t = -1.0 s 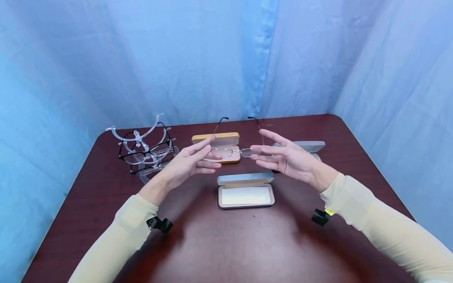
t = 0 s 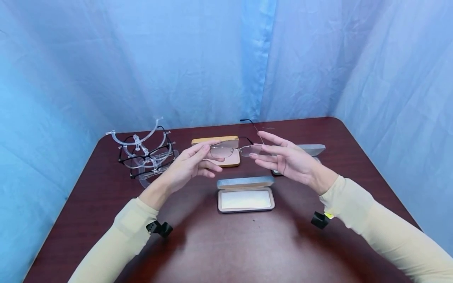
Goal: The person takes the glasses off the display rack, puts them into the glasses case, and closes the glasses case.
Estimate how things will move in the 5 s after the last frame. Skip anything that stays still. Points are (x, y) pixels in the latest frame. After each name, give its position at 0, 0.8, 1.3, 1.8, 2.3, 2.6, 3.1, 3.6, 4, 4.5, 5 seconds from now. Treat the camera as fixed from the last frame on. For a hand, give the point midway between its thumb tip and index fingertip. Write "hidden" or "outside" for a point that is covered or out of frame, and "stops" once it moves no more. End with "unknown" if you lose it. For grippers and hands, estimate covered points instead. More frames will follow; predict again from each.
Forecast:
thin metal-framed glasses: (237, 149) (237, 148) (235, 148) (235, 148) (234, 148) (235, 146) (235, 147) (235, 148) (239, 154) (243, 172) (245, 192)
left hand: (219, 144) (218, 143) (217, 143) (215, 141) (214, 141) (214, 139) (216, 143) (215, 144) (217, 153) (222, 172) (227, 191)
right hand: (264, 139) (262, 142) (261, 140) (260, 140) (254, 146) (257, 142) (258, 145) (260, 145) (263, 150) (268, 169) (269, 187)

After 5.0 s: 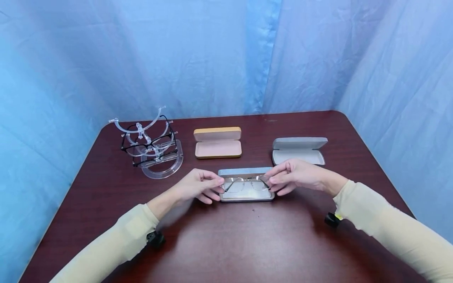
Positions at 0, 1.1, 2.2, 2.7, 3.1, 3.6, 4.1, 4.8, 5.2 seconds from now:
left hand: (228, 182) (229, 189) (225, 183) (221, 175) (223, 174) (224, 176) (223, 170) stops
right hand: (270, 179) (269, 185) (270, 182) (279, 174) (278, 171) (275, 171) (272, 168) (269, 166) (268, 166)

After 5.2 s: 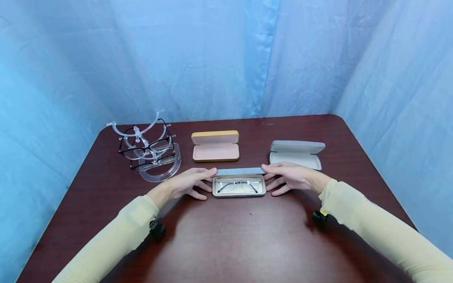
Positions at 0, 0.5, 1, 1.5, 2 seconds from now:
right hand: (266, 169) (265, 174) (265, 175) (264, 180) (264, 179)

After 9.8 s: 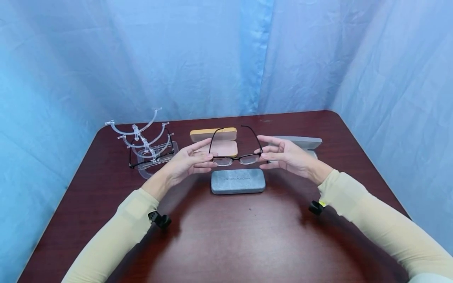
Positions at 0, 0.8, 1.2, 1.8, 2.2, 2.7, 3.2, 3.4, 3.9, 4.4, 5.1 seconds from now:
left hand: (215, 147) (216, 151) (222, 157) (221, 155) (223, 155) (222, 154) (222, 152) (222, 151) (222, 151) (220, 153) (218, 154)

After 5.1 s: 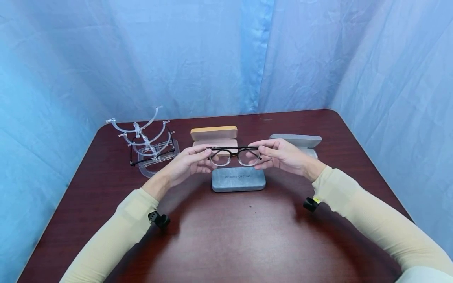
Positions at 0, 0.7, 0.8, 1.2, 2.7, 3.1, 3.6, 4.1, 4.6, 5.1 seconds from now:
black-framed glasses: (234, 154) (248, 153) (253, 152) (276, 151) (296, 147) (295, 150) stops
left hand: (218, 152) (233, 152) (239, 150) (261, 148) (280, 148) (279, 149) (275, 149) stops
right hand: (256, 149) (269, 147) (276, 147) (294, 146) (315, 151) (315, 153) (317, 148) (319, 149) (317, 150) (315, 152)

